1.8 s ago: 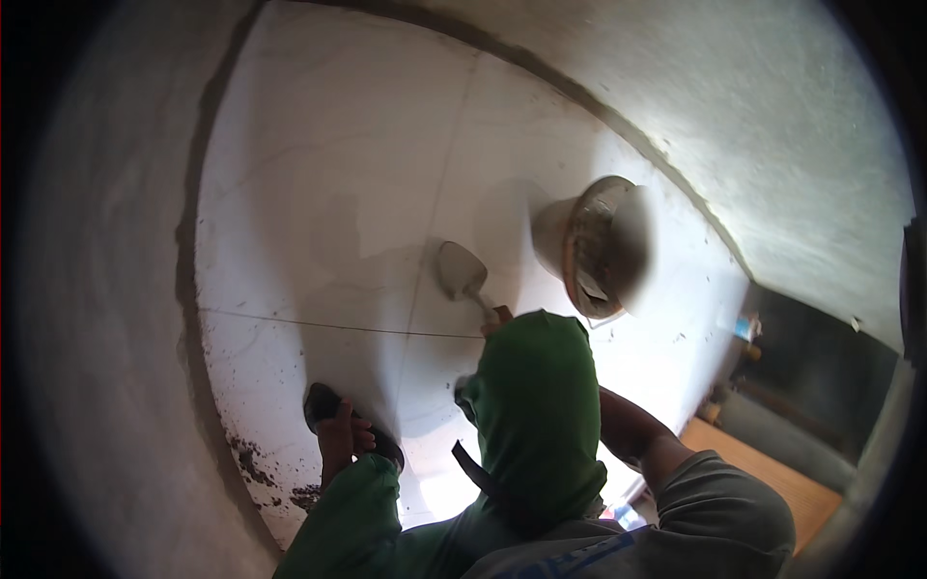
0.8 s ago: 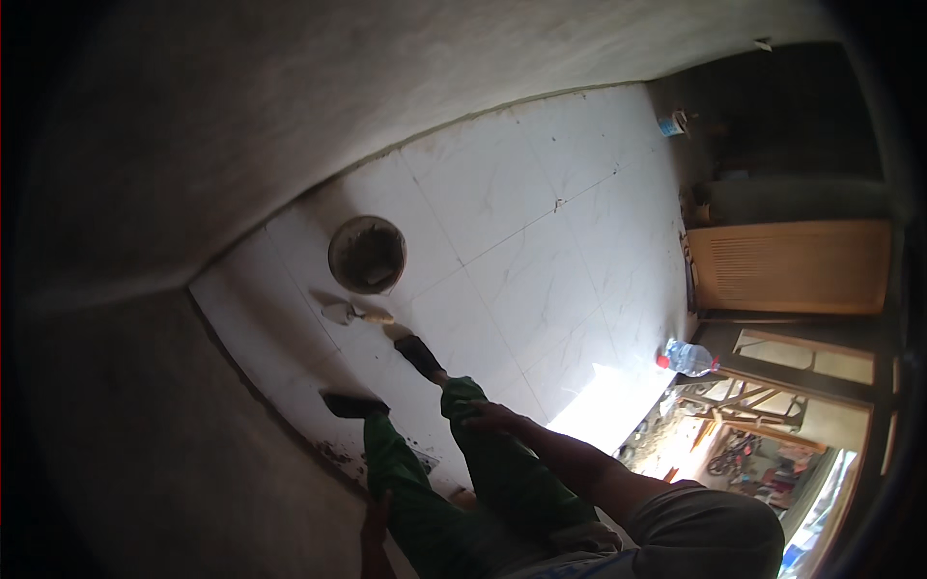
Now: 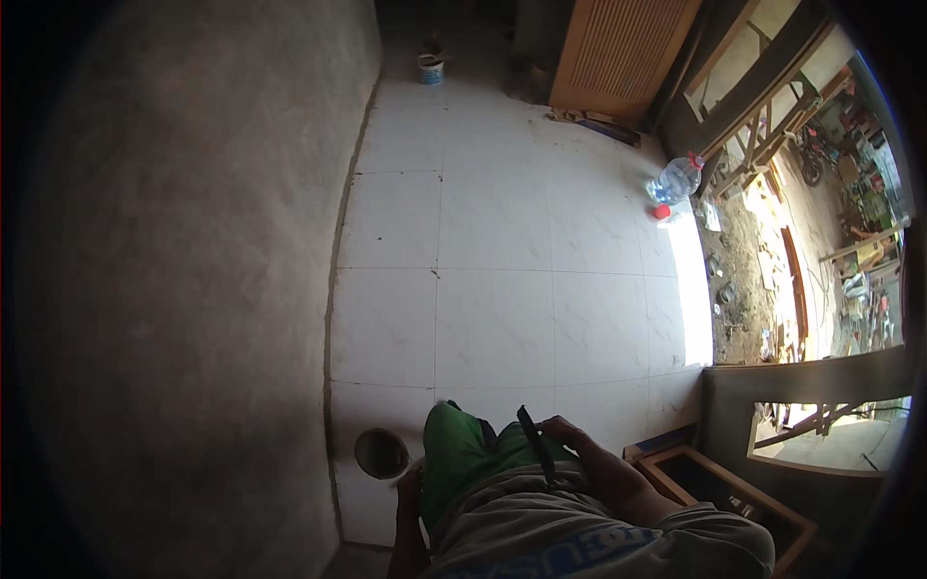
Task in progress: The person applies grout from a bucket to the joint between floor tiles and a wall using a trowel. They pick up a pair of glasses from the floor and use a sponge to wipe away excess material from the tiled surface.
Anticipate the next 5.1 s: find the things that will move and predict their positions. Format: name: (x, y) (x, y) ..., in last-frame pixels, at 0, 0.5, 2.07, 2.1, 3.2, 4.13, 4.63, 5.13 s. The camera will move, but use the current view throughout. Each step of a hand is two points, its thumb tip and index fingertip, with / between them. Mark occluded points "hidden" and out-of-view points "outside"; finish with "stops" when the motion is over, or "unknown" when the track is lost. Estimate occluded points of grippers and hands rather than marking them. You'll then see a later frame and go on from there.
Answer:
left hand: (429, 475)/(423, 468) (379, 387)/(375, 386) (443, 38)/(444, 44) (443, 33)/(444, 39) (435, 1)/(436, 4) outside outside outside
right hand: (534, 430)/(537, 436) (561, 390)/(563, 399) (556, 109)/(557, 116) (556, 107)/(558, 113) (505, 19)/(504, 23) (535, 3)/(533, 6) outside (596, 20)/(593, 18)

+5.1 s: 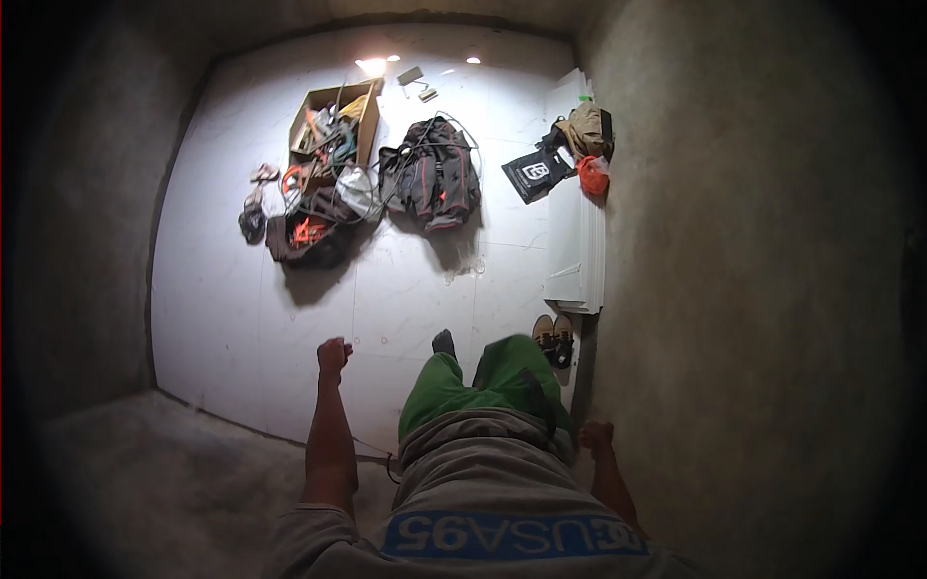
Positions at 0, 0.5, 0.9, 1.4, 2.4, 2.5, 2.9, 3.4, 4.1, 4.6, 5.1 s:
yellow sponge: (429, 94) (429, 94) (429, 94) (429, 94) (429, 94) (429, 94) (422, 106) (423, 89) (415, 45) (437, 19) (521, 58)
brown wooden float: (410, 75) (410, 75) (410, 75) (410, 75) (410, 75) (410, 75) (410, 75) (410, 75) (402, 28) (430, 6) (511, 49)
pale green plastic float: hidden hidden hidden (388, 33) (388, 33) (388, 33) (388, 33) (414, 61) (409, 18) outside outside
left hand: (337, 339)/(343, 344) (420, 227)/(419, 233) (445, 220)/(434, 221) (425, 42)/(431, 49) (440, 68)/(446, 73) (437, 68)/(441, 73) (420, 93)/(422, 106) (418, 77)/(422, 91) (407, 45)/(405, 45) (434, 11)/(430, 17) (513, 49)/(510, 49)
right hand: (574, 423)/(572, 429) (581, 296)/(579, 303) (624, 129)/(619, 136) (592, 104)/(593, 109) (441, 22)/(446, 23) (423, 29)/(429, 30) (382, 32)/(389, 31) (413, 56)/(410, 59) (406, 15)/(407, 22) outside outside/(446, 1)

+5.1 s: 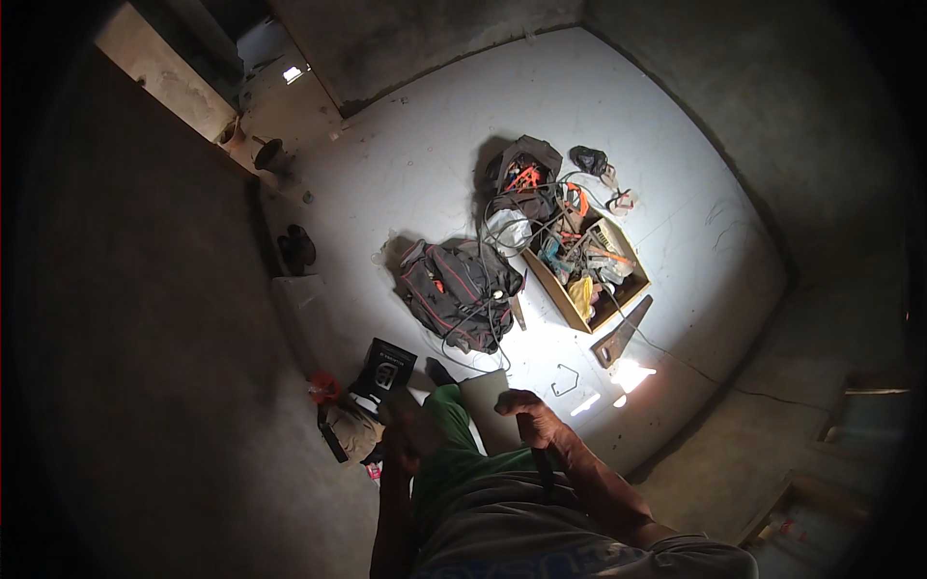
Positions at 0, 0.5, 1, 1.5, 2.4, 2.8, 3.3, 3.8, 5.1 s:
yellow sponge: (397, 415) (285, 404) (264, 371) (230, 256) (228, 145) (232, 113) (219, 139) hidden (167, 122)
brown wooden float: (414, 421) (307, 398) (285, 367) (246, 259) (237, 154) (238, 124) (227, 143) hidden (176, 121)
pale green plastic float: (491, 411) (502, 338) (462, 316) (408, 216) hidden hidden (329, 108) hidden (236, 72)
left hand: (408, 418)/(412, 417) (300, 403)/(295, 392) (266, 367)/(271, 359) (246, 245)/(244, 246) (234, 165)/(236, 169) (239, 106)/(238, 112) (230, 134)/(229, 140) (253, 144)/(252, 152) (171, 111)/(172, 118)
right hand: (508, 413)/(506, 405) (501, 343)/(507, 340) (468, 306)/(471, 317) (411, 219)/(425, 212) (345, 187)/(357, 188) (319, 166)/(331, 166) (323, 111)/(332, 115) (339, 82)/(346, 84) (236, 69)/(238, 69)

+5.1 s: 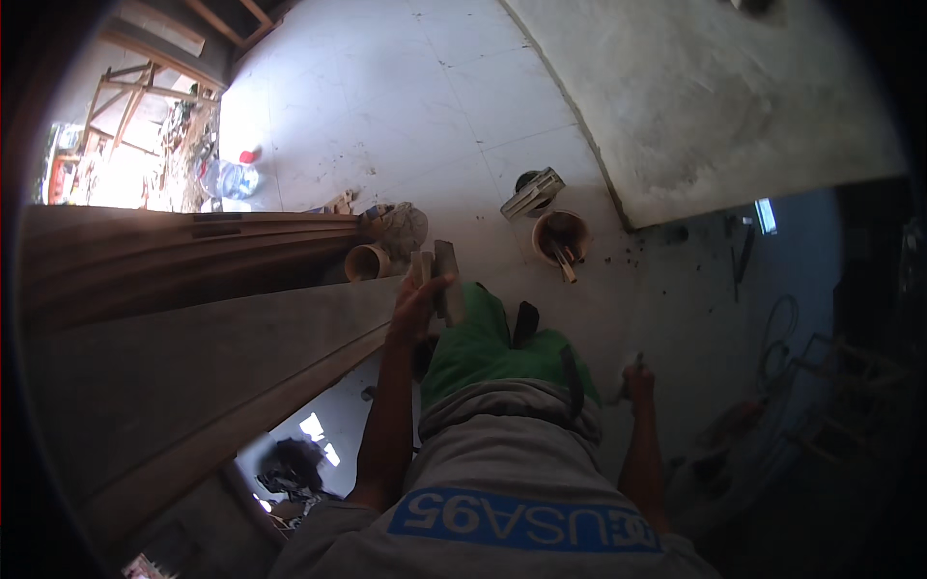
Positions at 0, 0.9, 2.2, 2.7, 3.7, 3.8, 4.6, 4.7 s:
yellow sponge: (422, 272) (319, 174) (300, 31) outside outside outside outside outside
brown wooden float: (449, 281) (342, 178) (311, 34) outside outside outside outside outside
pale green plastic float: (629, 376) hidden hidden outside outside outside outside outside
left hand: (471, 275)/(465, 260) (330, 158)/(337, 168) (309, 25)/(305, 37) outside outside outside outside outside
right hand: (640, 377)/(643, 375) (573, 195)/(587, 198) outside outside outside outside outside outside

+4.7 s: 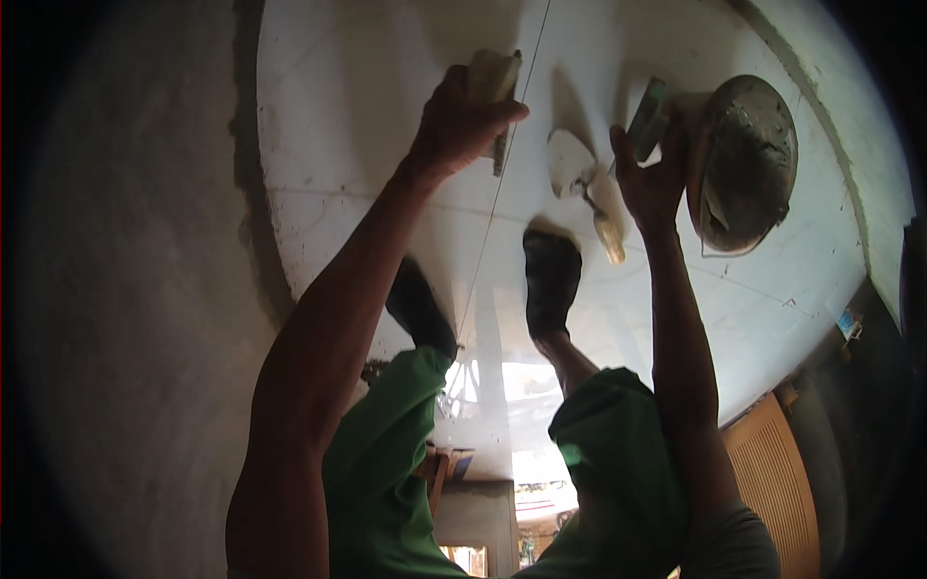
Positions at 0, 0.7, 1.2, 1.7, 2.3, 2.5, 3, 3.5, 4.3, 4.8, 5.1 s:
metal trowel with wooden handle: (584, 187) (584, 187) (584, 187) (584, 187) (584, 187) (584, 187) (584, 187) (584, 187) (584, 187) (674, 219) (778, 193)
yellow sponge: (490, 78) (482, 60) (502, 137) (489, 157) stops
brown wooden float: (505, 119) (528, 80) (551, 105) (582, 105) stops
pale green plastic float: (647, 119) (625, 102) (645, 150) stops
green-armed eyeglasses: hidden hidden hidden hidden hidden (405, 64) outside hidden hidden hidden hidden
left hand: (518, 110)/(485, 89) (511, 84)/(472, 71) (497, 167)/(479, 138) unknown
right hand: (609, 128)/(667, 106) (619, 125)/(652, 89) (580, 96)/(565, 80) unknown

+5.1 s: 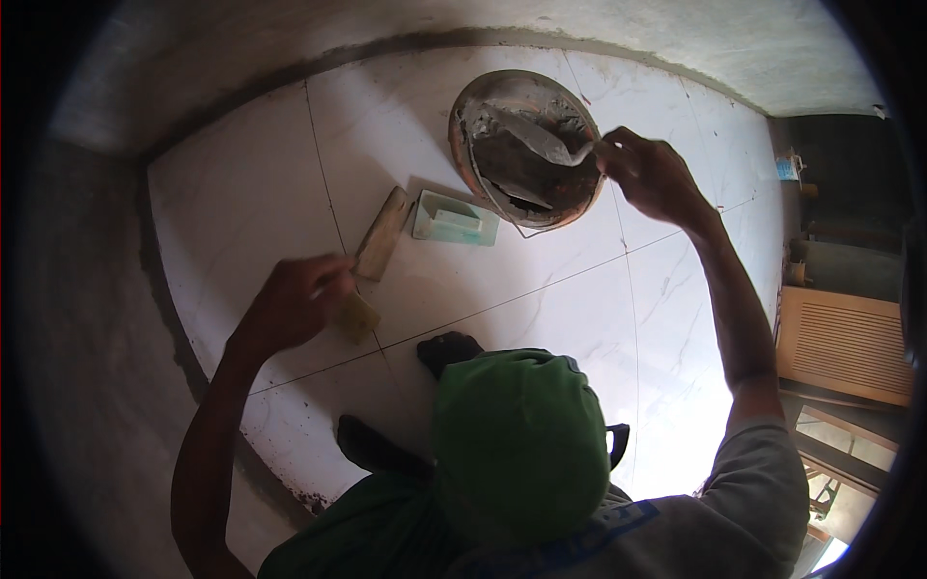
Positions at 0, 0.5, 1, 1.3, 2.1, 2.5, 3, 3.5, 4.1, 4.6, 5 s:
metal trowel with wooden handle: (558, 149) (539, 130) (528, 146) (560, 146) (162, 196) (146, 197) (151, 220) (147, 213) (141, 215) (146, 266) (138, 210)
left hand: (348, 279)/(345, 268) (475, 169)/(439, 134) (474, 171)/(445, 130) (371, 190)/(362, 180) (254, 308)/(234, 289) stops
right hand: (609, 162)/(598, 159) (579, 130)/(589, 136) (570, 153)/(558, 147) (592, 168)/(587, 187) (182, 200)/(192, 203) (158, 212)/(167, 208) (168, 237)/(175, 243) (159, 231)/(165, 239) (159, 231)/(164, 236) (160, 279)/(168, 278) (155, 219)/(159, 225)

